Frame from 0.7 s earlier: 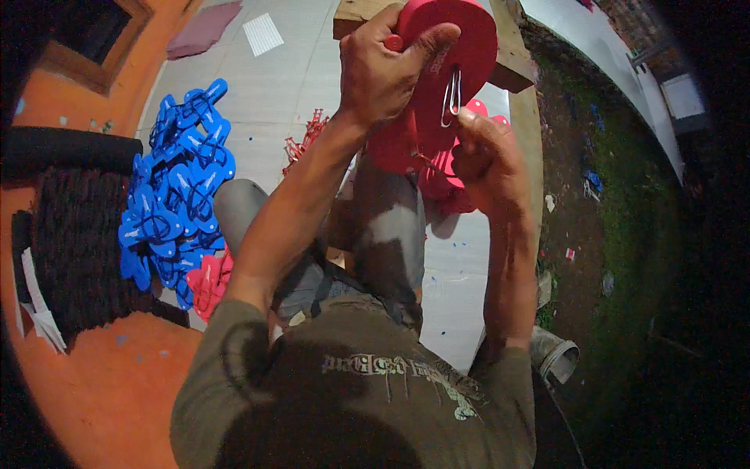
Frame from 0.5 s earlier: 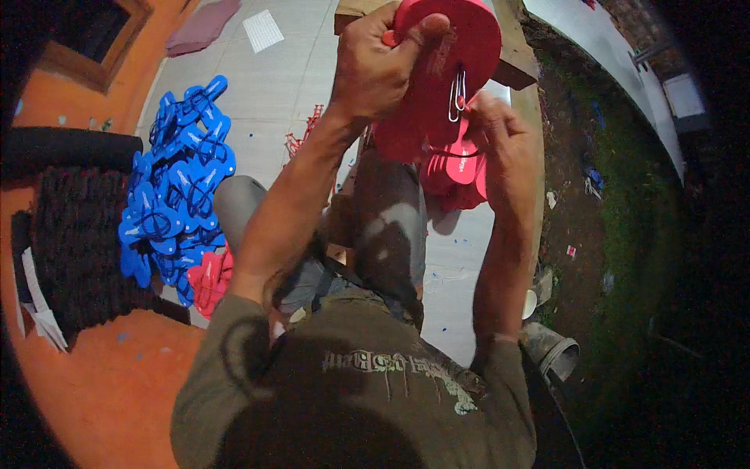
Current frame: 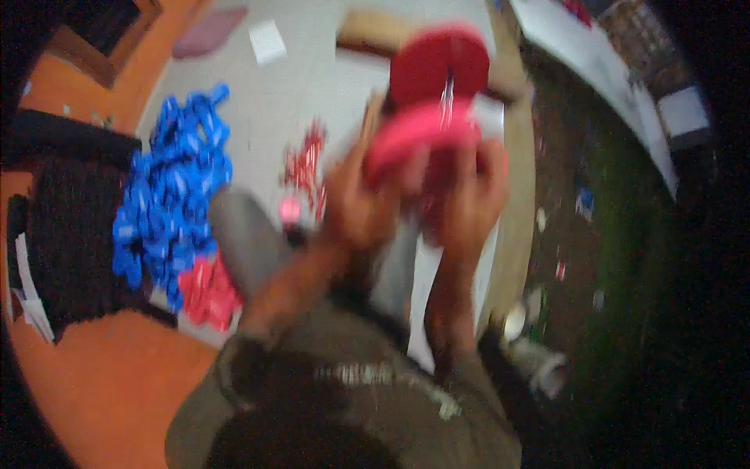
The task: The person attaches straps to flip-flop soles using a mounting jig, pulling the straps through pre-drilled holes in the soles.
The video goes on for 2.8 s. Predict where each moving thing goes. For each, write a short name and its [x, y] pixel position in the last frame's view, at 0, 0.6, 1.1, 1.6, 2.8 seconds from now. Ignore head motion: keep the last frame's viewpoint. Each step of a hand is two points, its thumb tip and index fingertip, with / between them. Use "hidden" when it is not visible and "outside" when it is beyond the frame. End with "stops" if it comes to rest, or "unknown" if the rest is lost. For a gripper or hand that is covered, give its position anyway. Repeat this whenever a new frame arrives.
pink flip-flop sole with lettering: [424, 147] [461, 201] [462, 192] [460, 196] [465, 109]
red flip-flop strap: [385, 118] [380, 209] hidden hidden [425, 142]
left hand: [438, 139]/[419, 114] [431, 204]/[443, 174] [413, 203]/[435, 165] [428, 212]/[443, 162] [425, 146]/[421, 135]
right hand: [472, 144]/[468, 134] [450, 206]/[463, 185] [469, 205]/[484, 184] [474, 230]/[466, 202] [471, 102]/[498, 87]

